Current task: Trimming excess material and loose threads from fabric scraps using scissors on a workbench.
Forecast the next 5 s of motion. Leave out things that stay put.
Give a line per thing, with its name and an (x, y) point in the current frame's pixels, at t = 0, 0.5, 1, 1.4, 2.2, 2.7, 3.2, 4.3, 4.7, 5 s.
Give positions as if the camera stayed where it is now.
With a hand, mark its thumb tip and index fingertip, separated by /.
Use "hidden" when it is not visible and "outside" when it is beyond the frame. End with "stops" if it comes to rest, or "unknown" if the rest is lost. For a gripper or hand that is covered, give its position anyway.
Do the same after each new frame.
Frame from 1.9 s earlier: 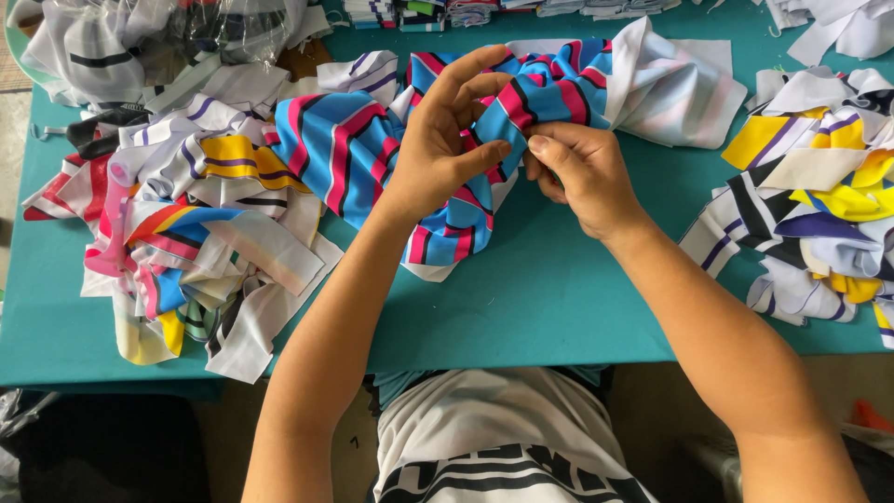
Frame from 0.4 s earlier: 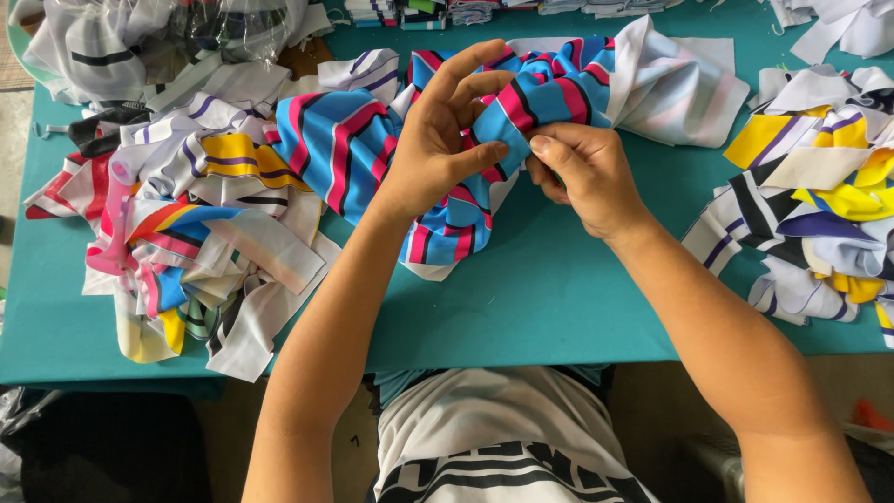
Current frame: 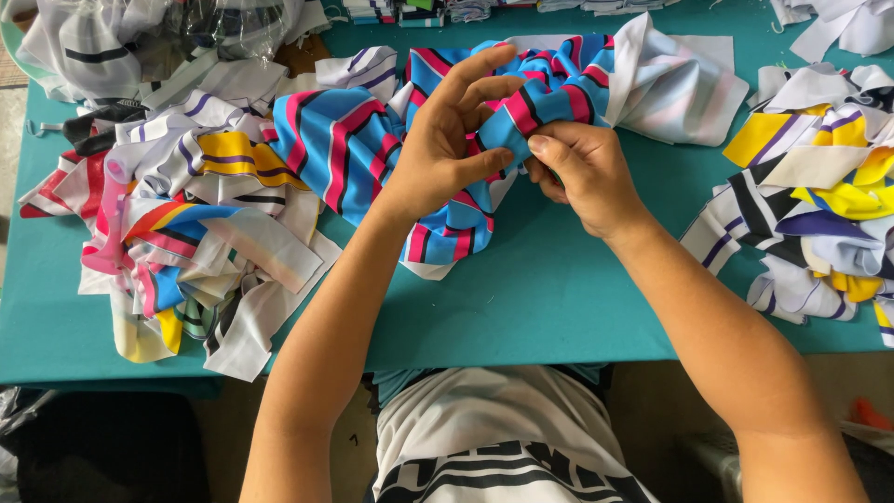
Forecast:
blue fabric with pink and black stripes: (503, 123) (503, 123) (504, 124) (502, 124) (501, 113) (515, 133) (491, 126) (469, 116) stops
small thread snips: hidden hidden hidden hidden hidden (833, 46) (672, 81) (569, 132) (559, 136) (544, 141)
left hand: (518, 151)/(511, 56) (517, 155)/(514, 58) (519, 155)/(507, 54) (518, 154)/(512, 56) (516, 150)/(469, 52) (440, 93)/(439, 95) (522, 144)/(497, 131) (489, 169)/(422, 181) (500, 245)/(440, 169) (503, 155)/(436, 161)
right hand: (536, 140)/(530, 168) (538, 139)/(533, 169) (537, 141)/(535, 171) (535, 140)/(534, 172) (559, 142)/(588, 73) (802, 39)/(787, 36) (634, 87)/(653, 36) (553, 136)/(560, 137) (545, 150)/(555, 142) (537, 148)/(550, 152)

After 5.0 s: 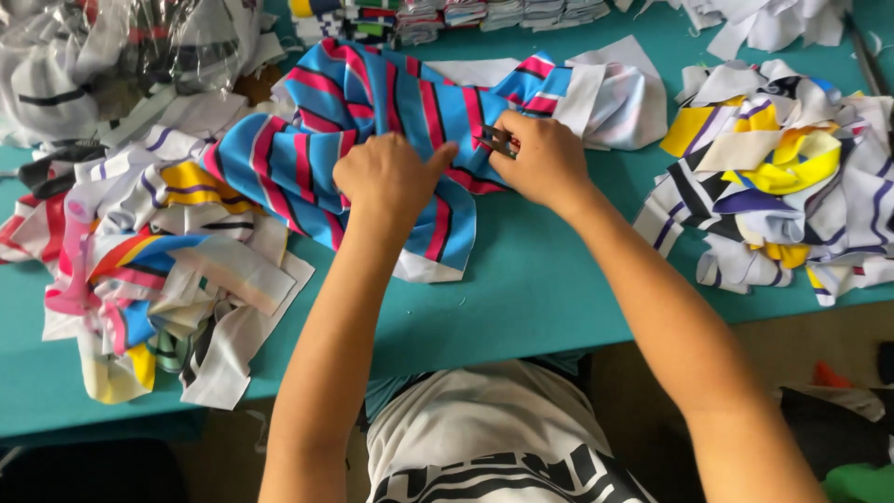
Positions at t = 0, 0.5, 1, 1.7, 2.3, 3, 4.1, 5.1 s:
blue fabric with pink and black stripes: (426, 126) (431, 121) (443, 129) (430, 125) (435, 139) (424, 116) (431, 149) (436, 128)
small thread snips: (497, 141) (517, 127) (539, 117) (520, 151) (507, 136) (556, 94) (480, 141) (490, 151)
left hand: (460, 157)/(397, 167) (443, 167)/(410, 178) (426, 121)/(430, 99) (455, 166)/(399, 192) (425, 131)/(446, 94) (471, 122)/(444, 162) (447, 121)/(439, 81) (475, 135)/(458, 84)
right hand: (492, 148)/(504, 151) (508, 131)/(517, 135) (525, 108)/(529, 123) (504, 157)/(509, 154) (487, 144)/(479, 162) (501, 115)/(515, 82) (493, 135)/(468, 161) (492, 131)/(490, 167)

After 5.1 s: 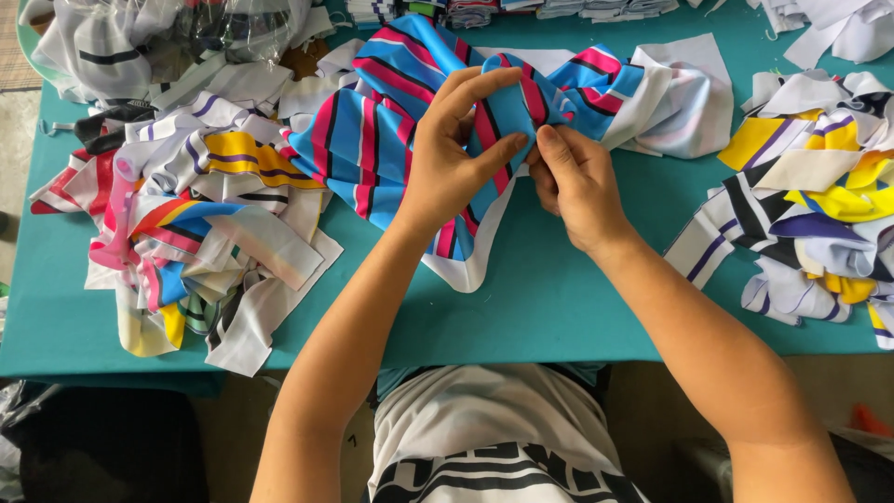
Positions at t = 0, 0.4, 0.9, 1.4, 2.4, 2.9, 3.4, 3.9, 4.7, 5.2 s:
blue fabric with pink and black stripes: (486, 123) (488, 119) (487, 121) (491, 122) (493, 129) (495, 130) (499, 131) (501, 131) stops
small thread snips: (539, 151) (540, 152) (540, 153) (545, 151) (553, 149) (553, 149) (557, 148) (561, 148) stops
left hand: (526, 133)/(515, 79) (521, 124)/(514, 76) (522, 126)/(513, 75) (531, 134)/(520, 79) (538, 140)/(528, 84) (543, 142)/(532, 87) (547, 146)/(538, 89) (549, 148)/(541, 89) (555, 155)/(543, 88) (554, 156)/(543, 87)
right hand: (544, 131)/(536, 167) (548, 131)/(537, 168) (545, 132)/(537, 168) (552, 128)/(541, 169) (557, 123)/(560, 172) (553, 126)/(562, 169) (559, 123)/(565, 171) (563, 124)/(569, 170) stops

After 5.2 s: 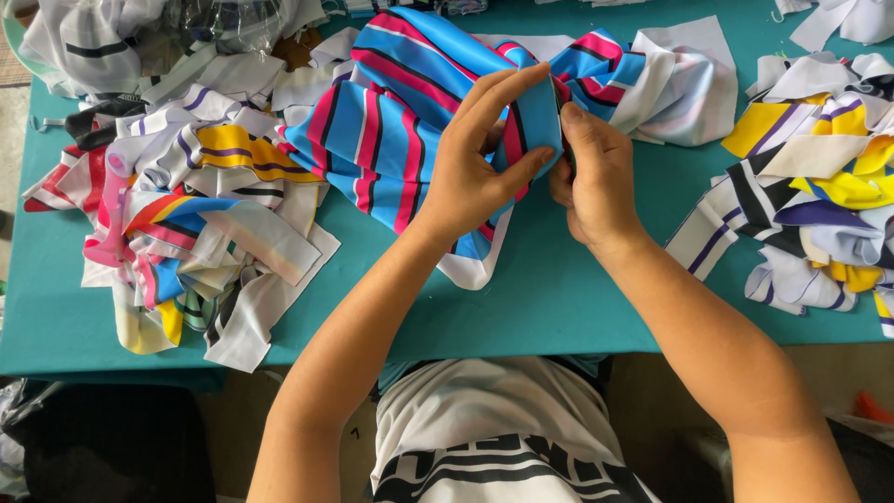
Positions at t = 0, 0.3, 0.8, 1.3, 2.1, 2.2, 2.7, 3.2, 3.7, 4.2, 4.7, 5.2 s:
blue fabric with pink and black stripes: (506, 123) (507, 128) (512, 130) (509, 135) (485, 123) (485, 123) (469, 118) (508, 120) (491, 97) (500, 106) (501, 113) (506, 114)
small thread snips: (566, 133) (567, 133) (563, 133) (566, 132) (596, 121) (612, 96) (649, 82) (680, 72) (626, 95) (631, 89) (601, 115) (619, 101)
left hand: (554, 145)/(542, 74) (552, 151)/(548, 75) (552, 151)/(541, 70) (554, 153)/(543, 73) (498, 103)/(470, 41) (511, 122)/(479, 55) (391, 102)/(403, 89) (510, 196)/(473, 150) (413, 98)/(421, 56) (486, 144)/(460, 155) (484, 104)/(474, 64) (486, 97)/(499, 63)
right hand: (568, 108)/(572, 159) (571, 107)/(578, 158) (565, 111)/(571, 158) (569, 107)/(573, 159) (559, 110)/(570, 123) (569, 101)/(605, 77) (768, 46)/(778, 27) (636, 106)/(667, 84) (573, 106)/(599, 70) (627, 91)/(630, 104) (579, 109)/(588, 112) (591, 84)/(602, 77)

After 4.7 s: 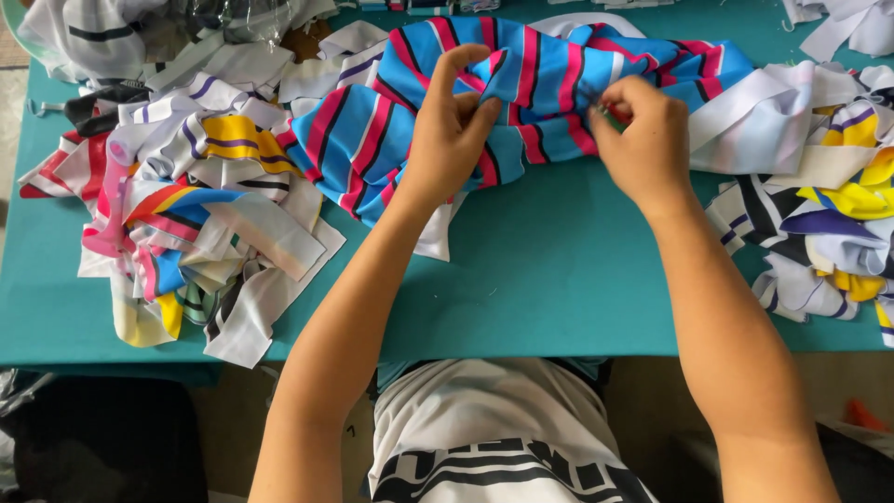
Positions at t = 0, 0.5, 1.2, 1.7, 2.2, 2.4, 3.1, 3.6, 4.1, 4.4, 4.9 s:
blue fabric with pink and black stripes: (514, 109) (522, 110) (512, 103) (502, 93) stops
small thread snips: (612, 115) (635, 100) (535, 158) (533, 127) (538, 123) stops
left hand: (497, 100)/(489, 59) (501, 92)/(517, 58) (508, 102)/(503, 31) (514, 109)/(504, 29) (509, 103)/(502, 39) (518, 104)/(516, 50) (513, 104)/(510, 54) (511, 101)/(503, 46) (513, 101)/(506, 46) (518, 108)/(511, 46) (521, 112)/(512, 45)
right hand: (590, 109)/(599, 112) (608, 83)/(618, 76) (536, 140)/(547, 184) (533, 96)/(532, 140) (543, 104)/(541, 145) (547, 108)/(550, 152) (547, 102)/(552, 148) stops

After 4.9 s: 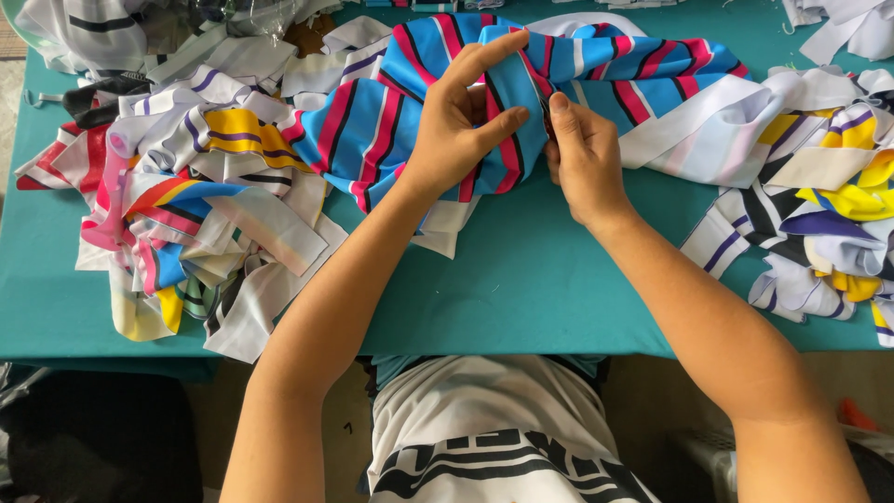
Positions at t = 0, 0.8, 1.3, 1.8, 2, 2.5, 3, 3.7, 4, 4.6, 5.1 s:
blue fabric with pink and black stripes: (511, 91) (516, 97) (519, 100) (520, 101) (524, 102) (526, 104) (527, 104) (532, 106) (535, 108) (535, 110) (512, 110)
small thread snips: (549, 117) (549, 109) (550, 107) (552, 108) (554, 107) (556, 107) (557, 107) (562, 104) (565, 104) (566, 105) (633, 101)
left hand: (531, 108)/(525, 40) (539, 116)/(534, 46) (541, 123)/(540, 47) (541, 124)/(539, 47) (544, 128)/(542, 49) (546, 133)/(545, 51) (548, 131)/(541, 49) (551, 139)/(551, 51) (553, 141)/(551, 53) (552, 144)/(553, 56) (468, 65)/(463, 14)
right hand: (557, 97)/(565, 145) (558, 99)/(564, 145) (561, 98)/(567, 144) (561, 100)/(567, 146) (564, 98)/(564, 143) (567, 98)/(567, 144) (566, 99)/(567, 145) (574, 100)/(570, 148) (577, 97)/(578, 149) (577, 95)/(581, 148) (592, 75)/(607, 95)

